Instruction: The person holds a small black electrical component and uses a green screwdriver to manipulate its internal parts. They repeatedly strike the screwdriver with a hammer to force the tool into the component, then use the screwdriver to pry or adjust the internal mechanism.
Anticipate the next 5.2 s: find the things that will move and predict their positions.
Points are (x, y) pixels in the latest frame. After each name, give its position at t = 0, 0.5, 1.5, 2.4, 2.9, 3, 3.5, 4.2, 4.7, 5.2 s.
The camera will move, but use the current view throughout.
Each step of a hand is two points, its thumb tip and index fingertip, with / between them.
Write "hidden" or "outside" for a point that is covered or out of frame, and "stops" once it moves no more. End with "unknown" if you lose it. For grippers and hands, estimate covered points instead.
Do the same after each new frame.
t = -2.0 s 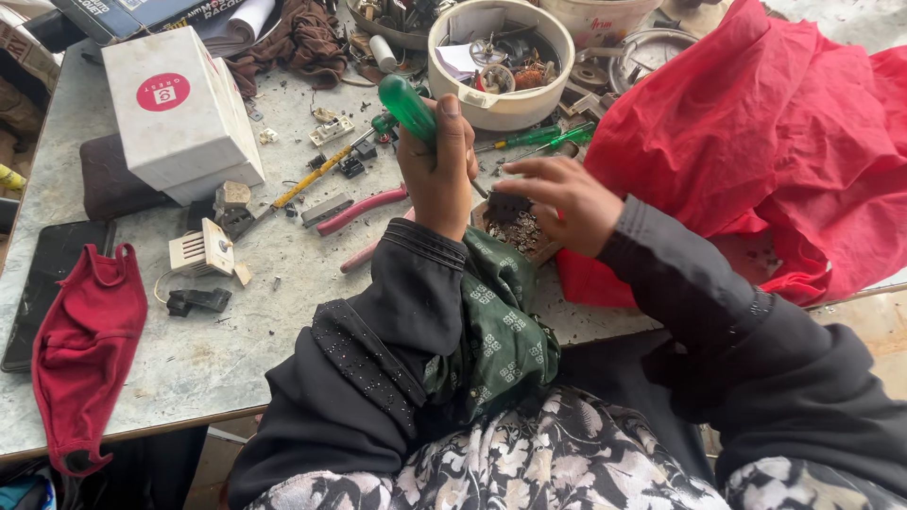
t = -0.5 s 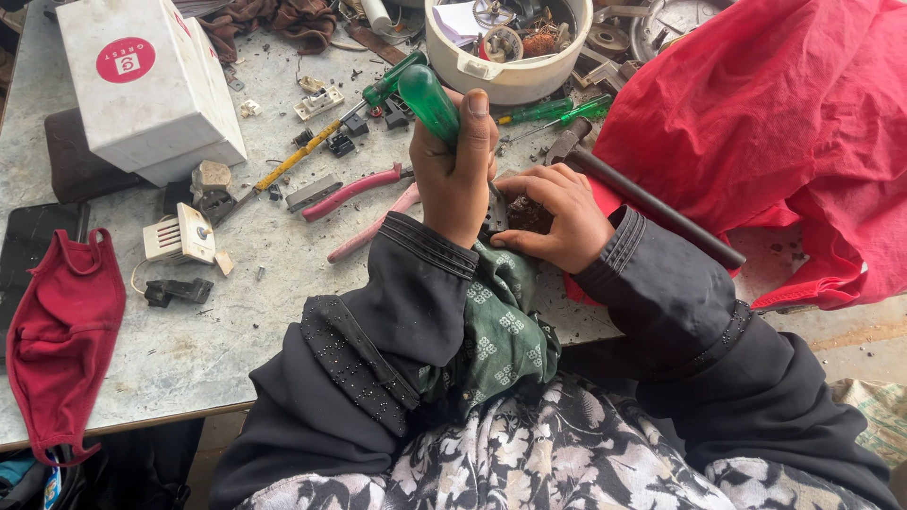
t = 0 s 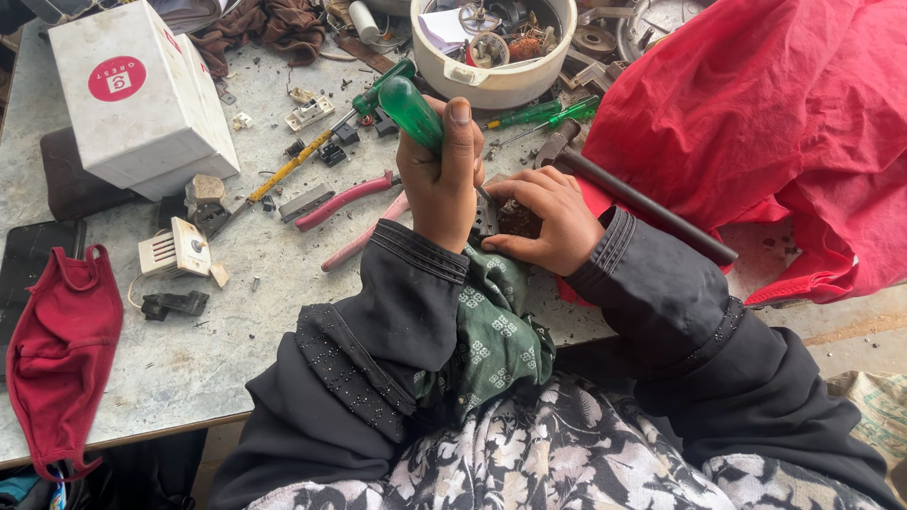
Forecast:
large green-handled screwdriver: (422, 125) (433, 129) (454, 114) (454, 116) (455, 112) (451, 113) (463, 115) (472, 128) (482, 125) (461, 131)
dark metal hammer: (632, 197) (632, 197) (632, 197) (611, 184) (599, 175) (596, 174) (596, 177) (656, 118) (865, 65) (786, 85)
left hand: (459, 110)/(461, 131) (470, 116)/(474, 136) (471, 96)/(466, 128) (481, 100)/(481, 111) (487, 99)/(488, 106) (485, 98)/(487, 106) (497, 104)/(495, 111) (506, 113)/(501, 122) (514, 111)/(510, 116) (490, 106)/(487, 116)
right hand: (487, 253)/(490, 192) (487, 250)/(488, 191) (484, 247)/(486, 186) (613, 199)/(615, 175) (610, 194)/(607, 162) (610, 194)/(607, 162) (606, 195)/(609, 164) (659, 159)/(672, 127) (750, 145)/outside (777, 153)/(773, 50)

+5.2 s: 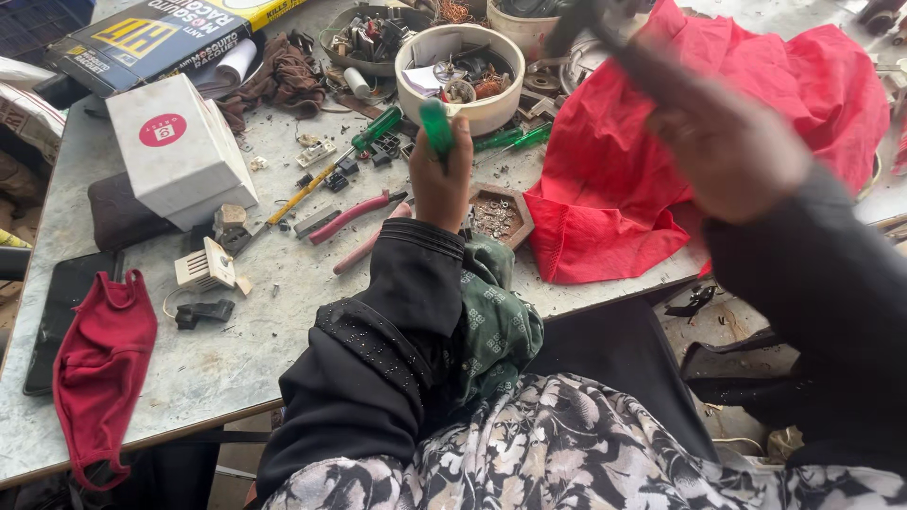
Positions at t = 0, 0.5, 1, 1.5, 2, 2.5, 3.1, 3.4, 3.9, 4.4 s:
large green-handled screwdriver: (441, 139) (387, 136) (435, 165) (453, 156) stops
dark metal hammer: (641, 68) (536, 189) (596, 188) stops
small black electrical component: (467, 220) (467, 220) (466, 142) (468, 138) (411, 132) (409, 134) (412, 136) (412, 138) (418, 141) (427, 131)
small green-handled screwdriver: (526, 139) (526, 139) (522, 140) (518, 141) (515, 143) (540, 117) (464, 166) (460, 169) (454, 171) (473, 165)
left hand: (462, 125)/(461, 135) (412, 121)/(404, 133) (438, 148)/(422, 134) (462, 149)/(458, 132) (393, 128)/(401, 109) (397, 126)/(405, 113) (374, 115)/(409, 115) (378, 120)/(406, 120) (385, 131)/(411, 130) (453, 132)/(430, 105)
right hand: (660, 123)/(635, 52) (541, 199)/(515, 174) (485, 152)/(481, 123) (500, 143)/(486, 128) (523, 164)/(517, 138) (538, 132)/(534, 116) (483, 193)/(463, 150) (483, 188)/(461, 158) (480, 194)/(453, 165) (491, 195)/(468, 156)

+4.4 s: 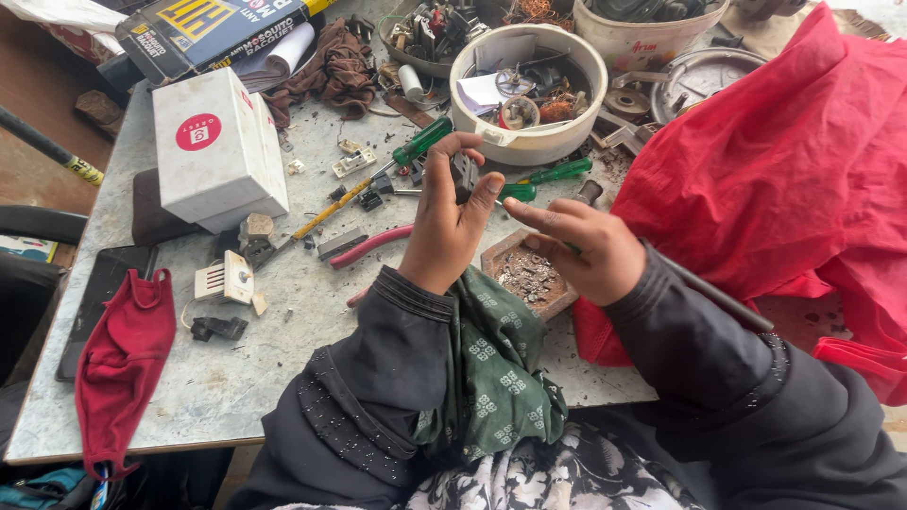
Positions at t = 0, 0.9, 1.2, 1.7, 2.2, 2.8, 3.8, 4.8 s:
small black electrical component: (463, 176) (465, 188) (426, 189) (452, 208) (440, 184) (468, 206) (455, 203) (462, 210)
small green-handled screwdriver: (517, 211) (504, 213) (474, 213) (495, 224) (481, 207) (502, 227) (503, 213) (497, 218)
left hand: (495, 178)/(474, 139) (435, 151)/(465, 164) (392, 165)/(425, 173) (450, 170)/(457, 187) (406, 150)/(443, 164) (453, 162)/(474, 185) (432, 174)/(467, 169) (436, 180)/(475, 180)
right hand: (535, 249)/(512, 203) (529, 247)/(504, 202) (505, 257)/(479, 214) (527, 256)/(494, 225) (508, 251)/(487, 204) (532, 262)/(498, 224) stops

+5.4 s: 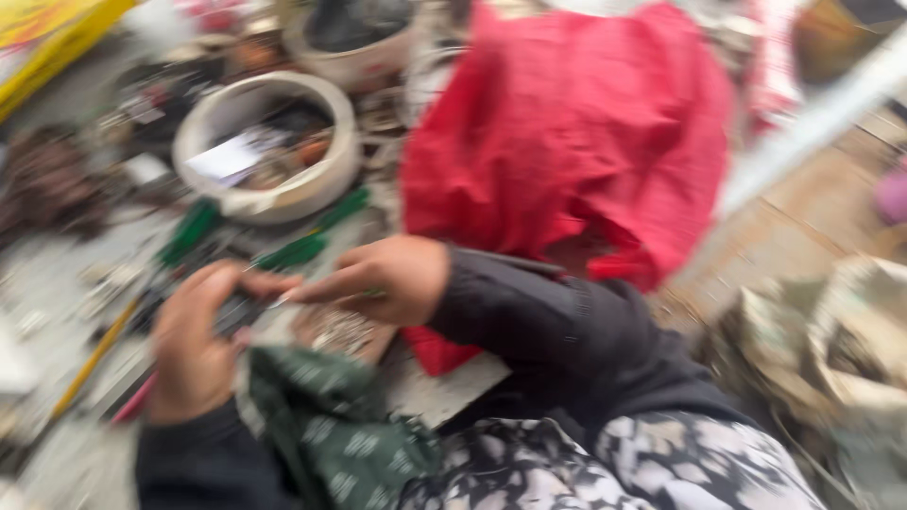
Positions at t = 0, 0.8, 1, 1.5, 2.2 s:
small black electrical component: (238, 309) (303, 252) (299, 250) (299, 245) (287, 247)
small green-handled screwdriver: (295, 296) (335, 253) (320, 241) (332, 228) (322, 235)
left hand: (260, 314)/(248, 280) (267, 261)/(292, 248) (278, 258)/(292, 248) (292, 261)/(288, 236) (270, 254)/(263, 234)
right hand: (349, 310)/(294, 299) (305, 282)/(297, 241) (311, 264)/(304, 231) (314, 265)/(298, 225) (310, 278)/(303, 246)

